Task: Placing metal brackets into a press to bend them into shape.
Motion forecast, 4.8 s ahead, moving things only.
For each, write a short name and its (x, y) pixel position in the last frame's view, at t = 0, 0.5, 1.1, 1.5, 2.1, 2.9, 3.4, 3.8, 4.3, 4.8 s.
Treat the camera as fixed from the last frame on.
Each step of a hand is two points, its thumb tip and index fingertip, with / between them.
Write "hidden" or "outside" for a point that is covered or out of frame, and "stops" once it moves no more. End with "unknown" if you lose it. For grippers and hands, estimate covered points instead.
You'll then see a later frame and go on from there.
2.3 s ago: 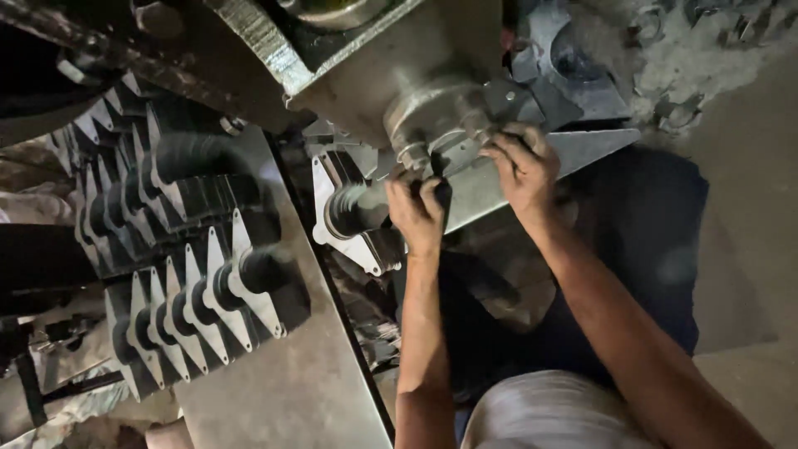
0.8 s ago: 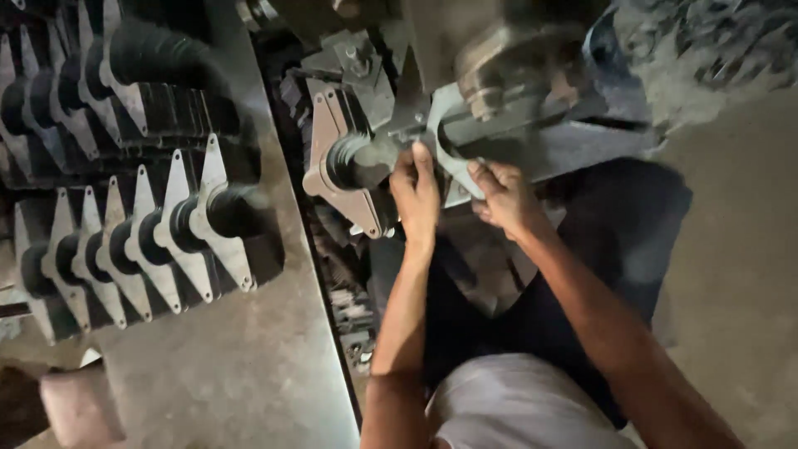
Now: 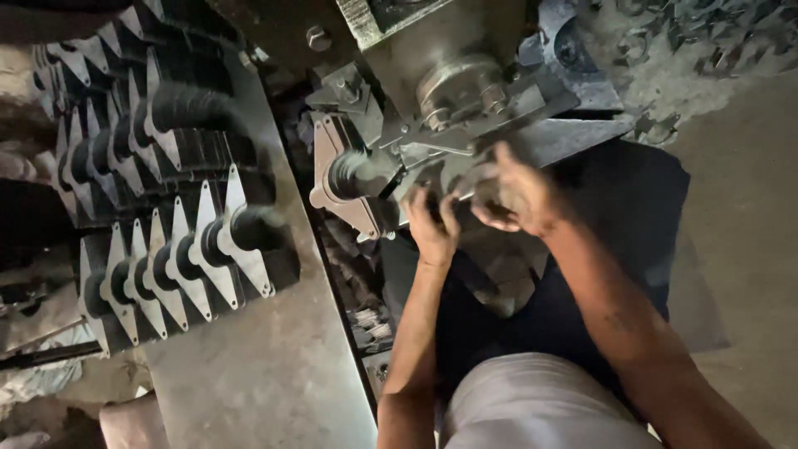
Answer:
metal bracket: (436, 160) (456, 156) (498, 121) (484, 125) (474, 128) (496, 142) hidden hidden hidden hidden
metal bracket: (325, 190) (325, 190) (325, 190) (325, 190) (325, 190) (325, 190) (362, 216) (432, 165) stops
left hand: (440, 190)/(427, 181) (430, 149)/(432, 148) (468, 180)/(468, 183) (483, 157)/(498, 123) (449, 172)/(436, 164) (407, 183)/(385, 157) (345, 176)/(333, 179) (427, 171)/(432, 186) (435, 197)/(433, 200) (453, 190)/(431, 175)
right hand: (494, 150)/(464, 187) (521, 144)/(498, 138) (486, 164)/(479, 158) (514, 147)/(528, 123) (518, 145)/(515, 128) (515, 136)/(533, 119) (590, 116)/(565, 137) (471, 191)/(459, 194) (468, 179)/(460, 188) (503, 161)/(483, 182)

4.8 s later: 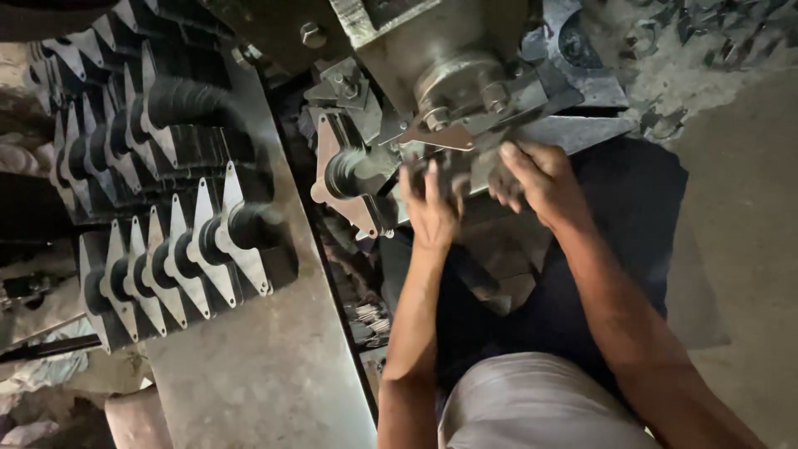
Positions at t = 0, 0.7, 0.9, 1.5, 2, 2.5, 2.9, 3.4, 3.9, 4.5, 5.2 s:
metal bracket: (439, 147) (452, 158) (468, 142) (526, 116) (536, 109) (480, 99) (481, 118) (491, 141) (510, 147) hidden hidden
metal bracket: (325, 187) (325, 187) (325, 187) (325, 187) (325, 187) (325, 187) (325, 187) (325, 187) (325, 187) (368, 180) (413, 162)
left hand: (455, 176)/(433, 160) (409, 162)/(408, 161) (435, 156)/(434, 144) (470, 174)/(469, 171) (477, 178)/(479, 159) (452, 140)/(439, 123) (462, 161)/(435, 145) (453, 162)/(444, 163) (462, 179)/(438, 145) (378, 169)/(373, 177) (430, 193)/(429, 196)
right hand: (508, 145)/(486, 167) (507, 154)/(506, 131) (492, 179)/(480, 169) (493, 168)/(486, 159) (498, 145)/(527, 99) (502, 150)/(519, 117) (504, 155)/(509, 124) (524, 136)/(525, 126) (556, 150)/(561, 135) (536, 181)/(532, 202) (453, 172)/(447, 184)

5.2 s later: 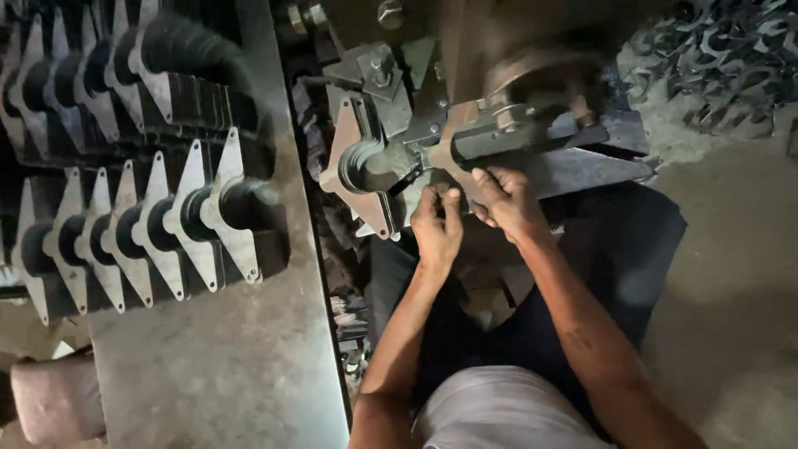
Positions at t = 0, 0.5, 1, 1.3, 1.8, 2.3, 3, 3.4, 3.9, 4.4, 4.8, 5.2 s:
metal bracket: (449, 155) (459, 144) (475, 149) (560, 120) (570, 129) (538, 101) (521, 127) (512, 131) hidden hidden hidden hidden
metal bracket: (335, 177) (335, 177) (335, 177) (335, 177) (335, 177) (335, 177) (335, 177) (348, 145) (383, 212) (441, 172) (429, 168) (439, 152)
left hand: (452, 188)/(448, 191) (459, 182)/(442, 164) (442, 153)/(443, 138) (481, 181)/(486, 175) (495, 181)/(502, 165) (481, 145)/(475, 122) (466, 148)/(458, 145) (385, 172)/(358, 145) (371, 176)/(361, 182) (423, 172)/(433, 194) (431, 198)/(433, 203) (449, 191)/(432, 168)
right hand: (476, 169)/(467, 181) (526, 149)/(484, 171) (530, 163)/(505, 158) (509, 162)/(501, 157) (520, 155)/(565, 105) (539, 151)/(562, 120) (543, 126)/(546, 122) (527, 138)/(543, 120) (618, 158)/(579, 177) (466, 191)/(457, 205) (461, 188)/(452, 202) (511, 175)/(477, 195)

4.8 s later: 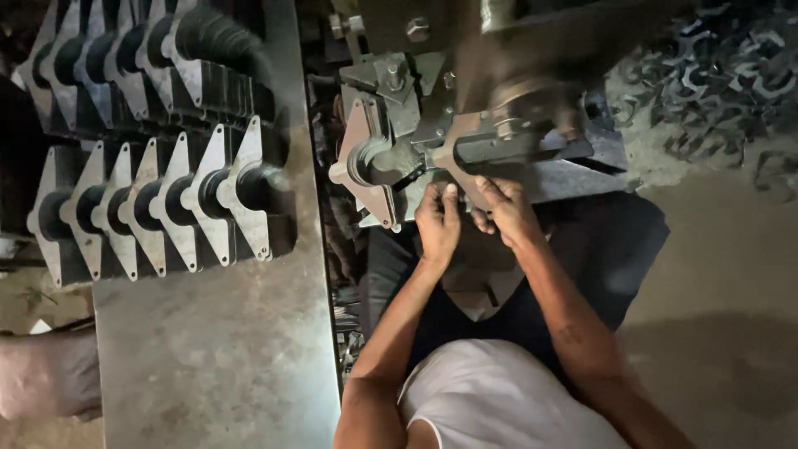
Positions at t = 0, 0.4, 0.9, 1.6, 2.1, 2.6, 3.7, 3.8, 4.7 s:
metal bracket: (451, 157) (472, 139) (485, 156) (542, 121) (545, 118) (536, 111) (513, 136) (510, 136) hidden
metal bracket: (344, 170) (344, 170) (344, 170) (344, 170) (344, 170) (344, 170) (344, 170) (344, 170) (371, 165)
left hand: (452, 187)/(453, 192) (471, 181)/(458, 155) (442, 142)/(443, 141) (493, 161)/(498, 155) (503, 165)/(507, 161) (520, 131)/(543, 101) (468, 150)/(461, 145) (464, 153)/(456, 146) (377, 147)/(345, 137)
right hand: (482, 180)/(471, 193) (538, 168)/(501, 185) (544, 162)/(525, 137) (516, 166)/(513, 153) (526, 162)/(514, 146) (545, 139)/(558, 119) (546, 140)/(546, 127) (538, 141)/(545, 129) (625, 175)/(633, 175)

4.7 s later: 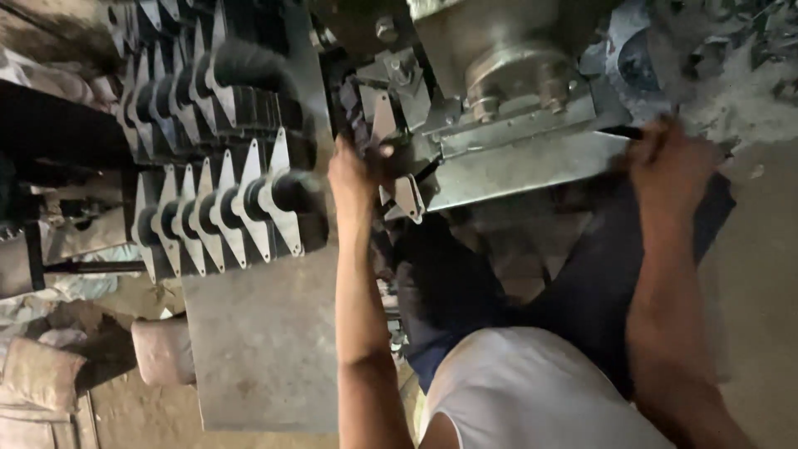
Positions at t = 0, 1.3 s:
metal bracket: (380, 168) (461, 191)
left hand: (386, 150)/(355, 145) (412, 191)/(365, 184)
right hand: (654, 134)/(665, 132) (495, 223)/(487, 230)

